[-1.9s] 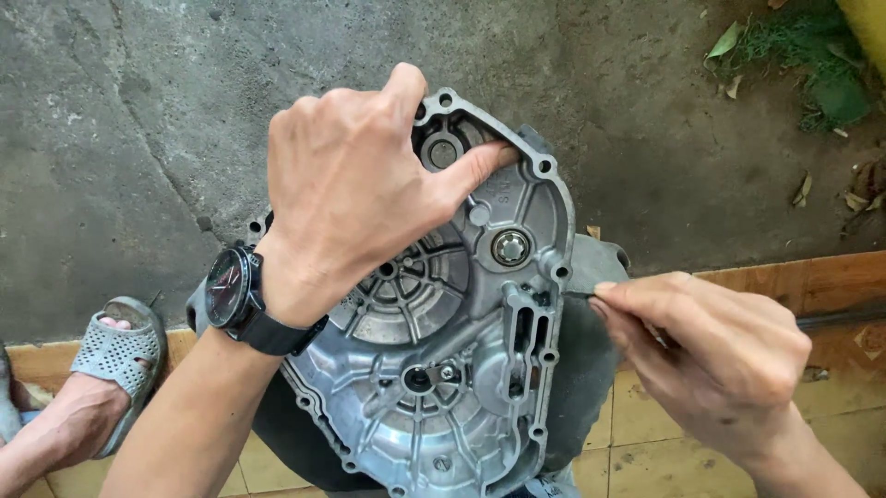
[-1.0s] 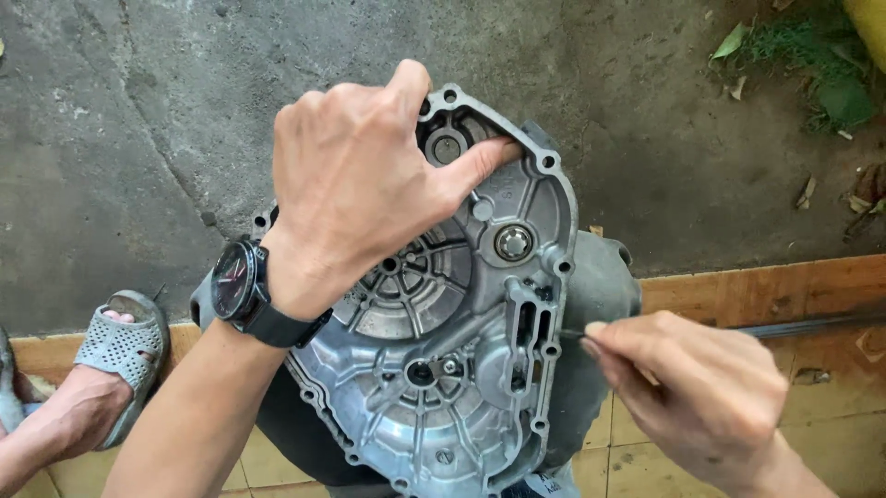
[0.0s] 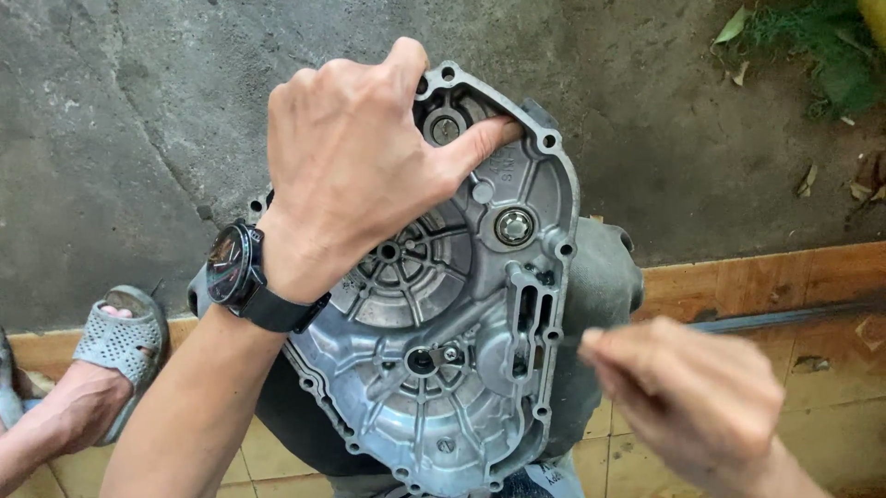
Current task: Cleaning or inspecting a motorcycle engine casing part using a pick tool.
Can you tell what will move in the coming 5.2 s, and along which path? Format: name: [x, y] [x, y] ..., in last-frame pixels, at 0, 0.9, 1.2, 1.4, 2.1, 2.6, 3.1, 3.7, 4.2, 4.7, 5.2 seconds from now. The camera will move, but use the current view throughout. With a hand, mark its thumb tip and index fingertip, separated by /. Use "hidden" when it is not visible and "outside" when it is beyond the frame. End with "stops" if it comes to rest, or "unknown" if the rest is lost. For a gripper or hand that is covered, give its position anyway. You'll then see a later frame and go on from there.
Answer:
silver engine casing cover: [419, 288] [416, 285] [414, 284] [411, 284] [396, 305] [394, 302] [402, 299] stops
thin metal pick tool: [579, 344] [575, 377] [571, 377] [562, 426] [613, 279] [568, 275] [572, 272] [577, 269] [577, 272] [578, 277] [568, 296]
left hand: [510, 124]/[401, 100] [500, 125]/[399, 92] [505, 125]/[397, 91] [493, 126]/[396, 89] [506, 176]/[415, 146] [508, 211]/[427, 172] [512, 209]/[430, 168] stops
right hand: [594, 346]/[601, 344] [589, 374]/[597, 367] [585, 379]/[593, 372] [576, 422]/[588, 413] [612, 289]/[616, 257] [581, 279]/[588, 261] [593, 287]/[595, 257] [595, 279]/[600, 254] [595, 281]/[598, 259] [595, 285]/[597, 263] [579, 302]/[581, 285]

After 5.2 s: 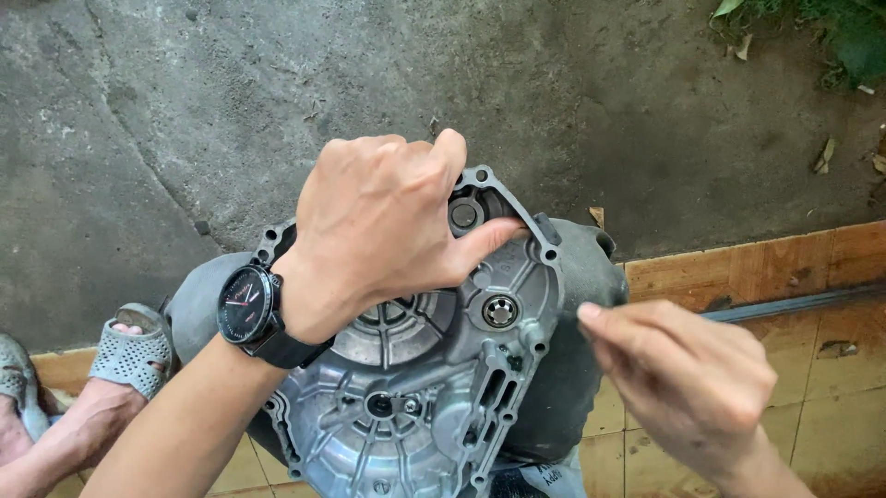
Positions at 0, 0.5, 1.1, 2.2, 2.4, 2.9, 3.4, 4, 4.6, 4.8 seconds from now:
thin metal pick tool: [576, 317] [618, 323] [579, 297] [578, 320] [572, 333] [563, 346] [559, 363] [527, 471] [582, 444] [626, 357]
right hand: [588, 322]/[589, 307] [631, 314]/[635, 294] [596, 303]/[598, 284] [596, 320]/[598, 305] [592, 333]/[594, 319] [580, 351]/[582, 334] [578, 365]/[574, 355] [539, 475]/[545, 462] [550, 426]/[520, 428] [582, 329]/[589, 296]

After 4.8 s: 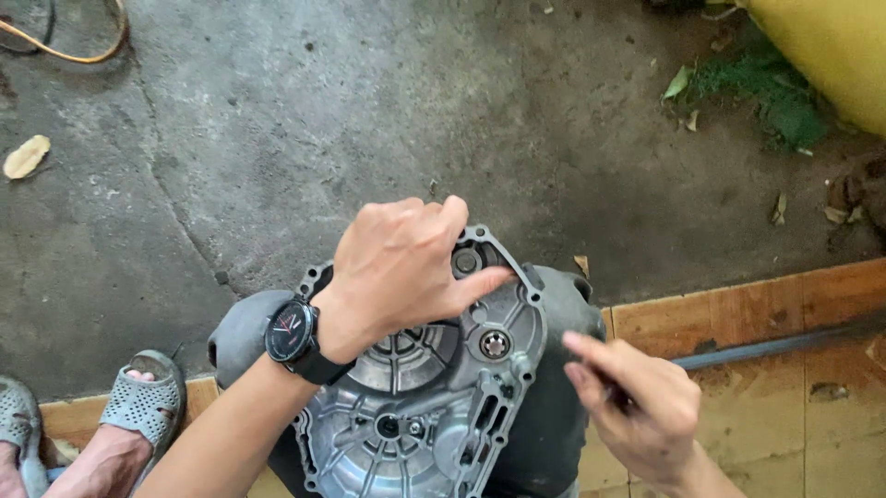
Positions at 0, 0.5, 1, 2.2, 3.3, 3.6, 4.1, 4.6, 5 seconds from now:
silver engine casing cover: [408, 364] [394, 384] [389, 383] [390, 380] stops
thin metal pick tool: [609, 387] [588, 411] [557, 339] [550, 338] [554, 343] [557, 346] [555, 341] [561, 351] [562, 395]
left hand: [507, 276]/[438, 243] [524, 343]/[469, 284] [519, 359]/[477, 300] [518, 342]/[480, 293] stops
right hand: [571, 363]/[574, 332] [564, 443]/[582, 374] [581, 349]/[574, 325] [573, 358]/[565, 337] [577, 355]/[572, 335] [577, 353]/[572, 333] [576, 343]/[570, 323] [579, 356]/[577, 337] [578, 399]/[575, 384]

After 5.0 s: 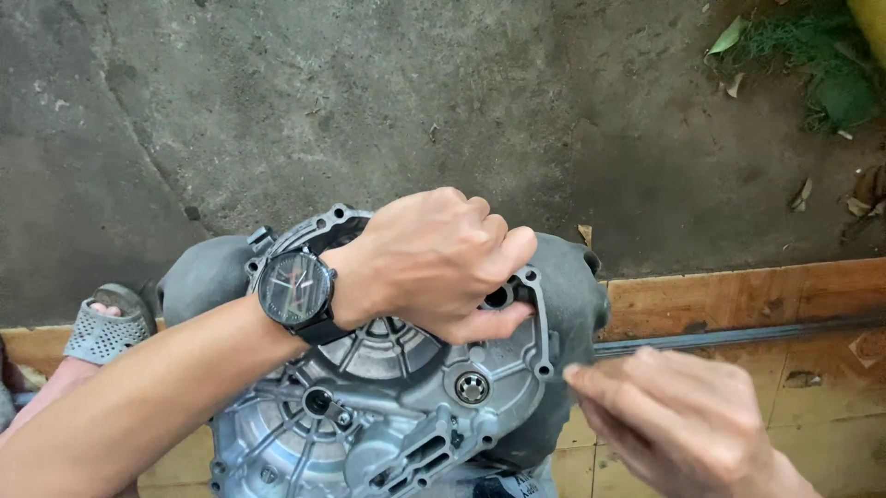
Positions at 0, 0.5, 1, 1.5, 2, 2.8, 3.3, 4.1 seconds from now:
silver engine casing cover: [378, 347] [384, 346] [385, 351] [390, 345] [374, 336] [361, 309] stops
thin metal pick tool: [563, 379] [560, 394] [564, 441] [575, 340] [575, 374] [574, 350] [564, 319] [568, 339]
left hand: [520, 314]/[480, 258] [525, 305]/[480, 253] [526, 305]/[481, 253] [348, 271]/[299, 150] [376, 236]/[365, 209] [446, 216]/[371, 170] [445, 211]/[371, 165] [442, 210]/[367, 163]
right hand: [580, 384]/[580, 369] [578, 401]/[578, 384] [579, 415]/[584, 373] [548, 346]/[568, 316] [553, 368]/[563, 353] [591, 349]/[598, 333] [583, 323]/[585, 309] [590, 344]/[590, 326]

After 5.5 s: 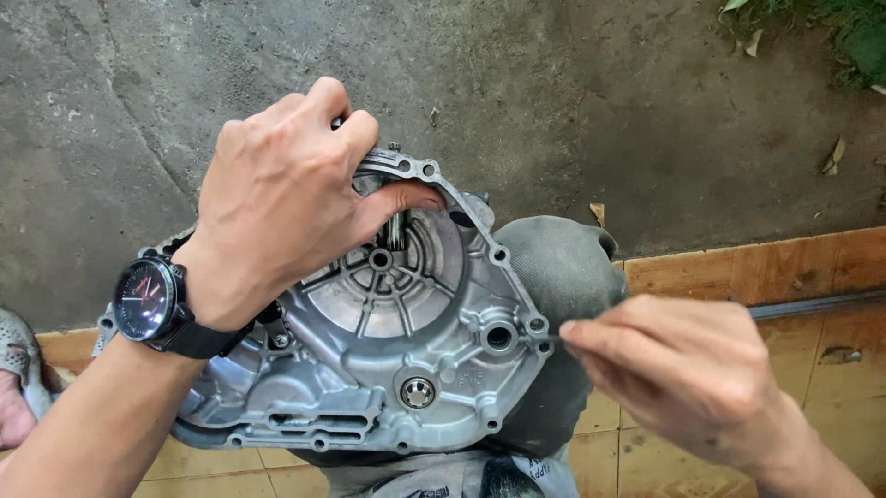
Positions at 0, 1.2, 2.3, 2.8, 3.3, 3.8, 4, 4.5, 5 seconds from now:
thin metal pick tool: [558, 338] [515, 448] [572, 342] [556, 339] [559, 336] [559, 339] [564, 344] [561, 346] [560, 356]
left hand: [430, 203]/[346, 162] [430, 201]/[347, 155] [494, 258]/[441, 170] stops
right hand: [577, 352]/[577, 330] [554, 438]/[552, 430] [595, 349]/[596, 329] [578, 347]/[574, 331] [575, 342]/[578, 333] [575, 345]/[579, 334] [578, 353]/[583, 338] stops

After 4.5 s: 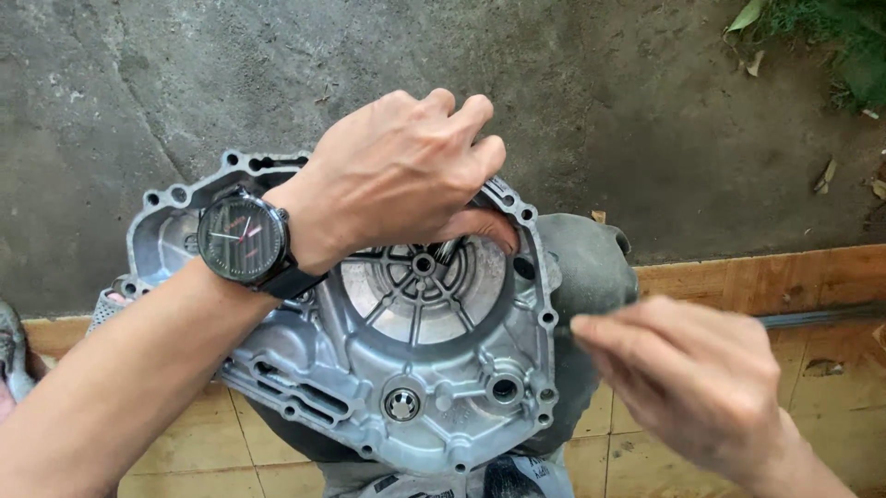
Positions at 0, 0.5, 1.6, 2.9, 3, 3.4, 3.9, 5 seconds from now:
thin metal pick tool: [569, 331] [568, 340] [568, 358] [570, 326] [571, 334] [568, 380] hidden [567, 330]
left hand: [505, 245]/[458, 159] [504, 243]/[458, 158] [501, 241]/[452, 160] [506, 243]/[454, 164] [506, 247]/[451, 165] [503, 244]/[449, 164] [508, 262]/[451, 177] [515, 291]/[465, 204]
right hand: [584, 339]/[589, 323] [583, 343]/[589, 327] [580, 352]/[589, 343] [586, 332]/[594, 317] [586, 340]/[593, 325] [582, 373]/[589, 359] [564, 455]/[542, 415] [584, 333]/[591, 317]

